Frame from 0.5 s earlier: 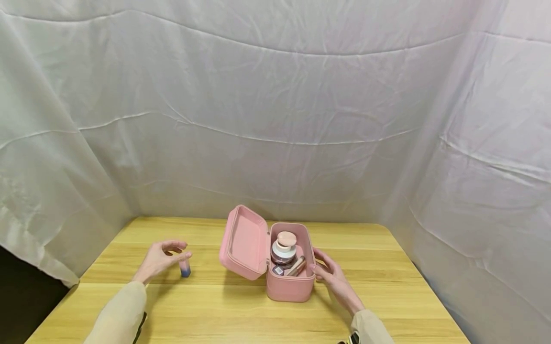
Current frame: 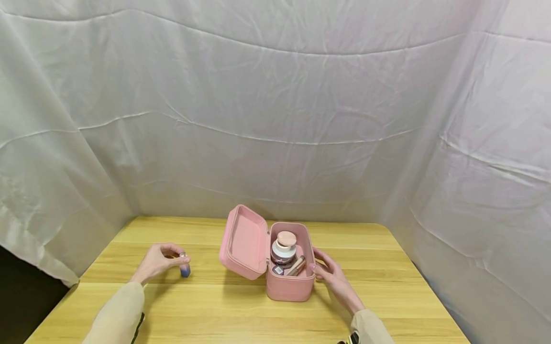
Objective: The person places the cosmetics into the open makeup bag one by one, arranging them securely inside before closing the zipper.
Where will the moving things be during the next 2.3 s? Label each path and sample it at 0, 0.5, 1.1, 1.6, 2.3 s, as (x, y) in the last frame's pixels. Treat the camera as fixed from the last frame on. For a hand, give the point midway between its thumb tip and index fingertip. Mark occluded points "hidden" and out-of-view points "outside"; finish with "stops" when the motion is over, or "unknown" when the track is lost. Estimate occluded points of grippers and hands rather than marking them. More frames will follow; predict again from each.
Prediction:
pink and blue gradient lipstick: (184, 267) (185, 256) (192, 229) (222, 217) hidden
left hand: (189, 256) (189, 244) (199, 213) (226, 201) unknown

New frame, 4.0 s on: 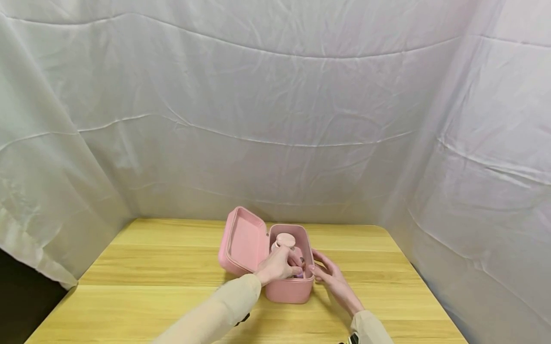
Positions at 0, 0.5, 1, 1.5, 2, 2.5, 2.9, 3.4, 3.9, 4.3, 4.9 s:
left hand: (303, 270) (303, 273) (299, 268) (296, 255) (287, 245) (254, 225) (225, 221) (224, 233) (227, 236) (224, 235) (219, 232)
right hand: (312, 259) (312, 258) (312, 258) (312, 258) (312, 259) (312, 259) (312, 258) (312, 259) (311, 258) (308, 258) (300, 258)

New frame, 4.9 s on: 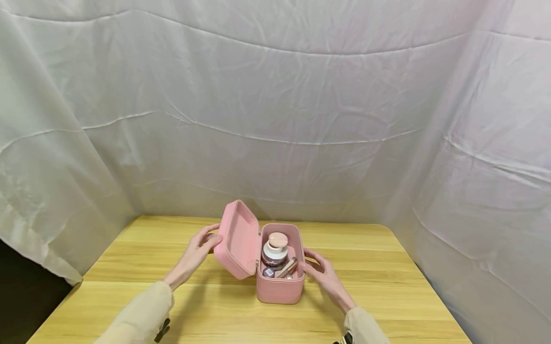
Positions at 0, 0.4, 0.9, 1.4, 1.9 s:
left hand: (222, 230) (229, 227) (238, 227) (248, 231) unknown

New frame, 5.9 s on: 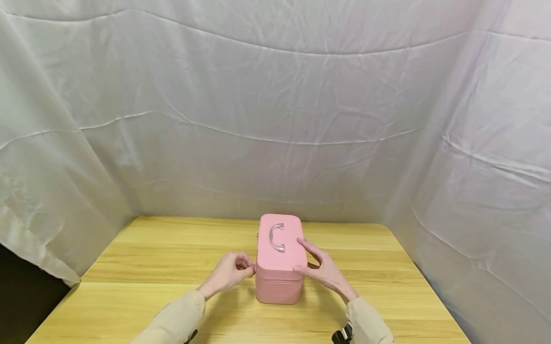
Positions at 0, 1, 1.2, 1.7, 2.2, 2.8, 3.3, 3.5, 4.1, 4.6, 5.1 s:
left hand: (255, 270) (253, 268) (254, 270) (254, 277) (258, 283) (270, 288) (279, 291) (281, 291) (278, 286) (264, 248) (265, 247)

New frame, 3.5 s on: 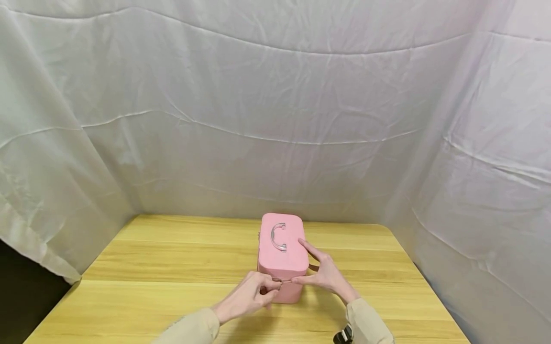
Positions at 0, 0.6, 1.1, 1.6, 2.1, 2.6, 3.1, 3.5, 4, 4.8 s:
left hand: (282, 290) (279, 285) (265, 247) stops
right hand: (297, 258) (296, 258) (296, 257) (299, 253) (296, 276) (280, 291) (283, 290) (286, 291) (288, 294) (298, 293)

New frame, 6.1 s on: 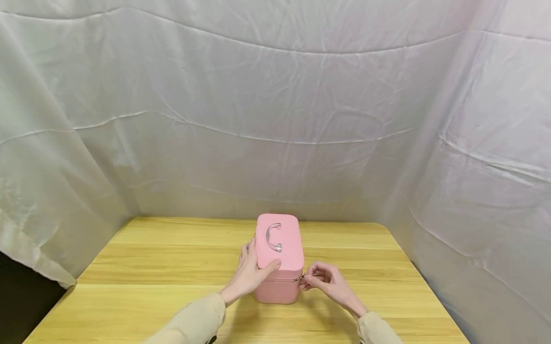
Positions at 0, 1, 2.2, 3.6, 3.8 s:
left hand: (268, 248) (261, 248) (255, 247) stops
right hand: (308, 279) (295, 283) (281, 287) (296, 277) (296, 278)

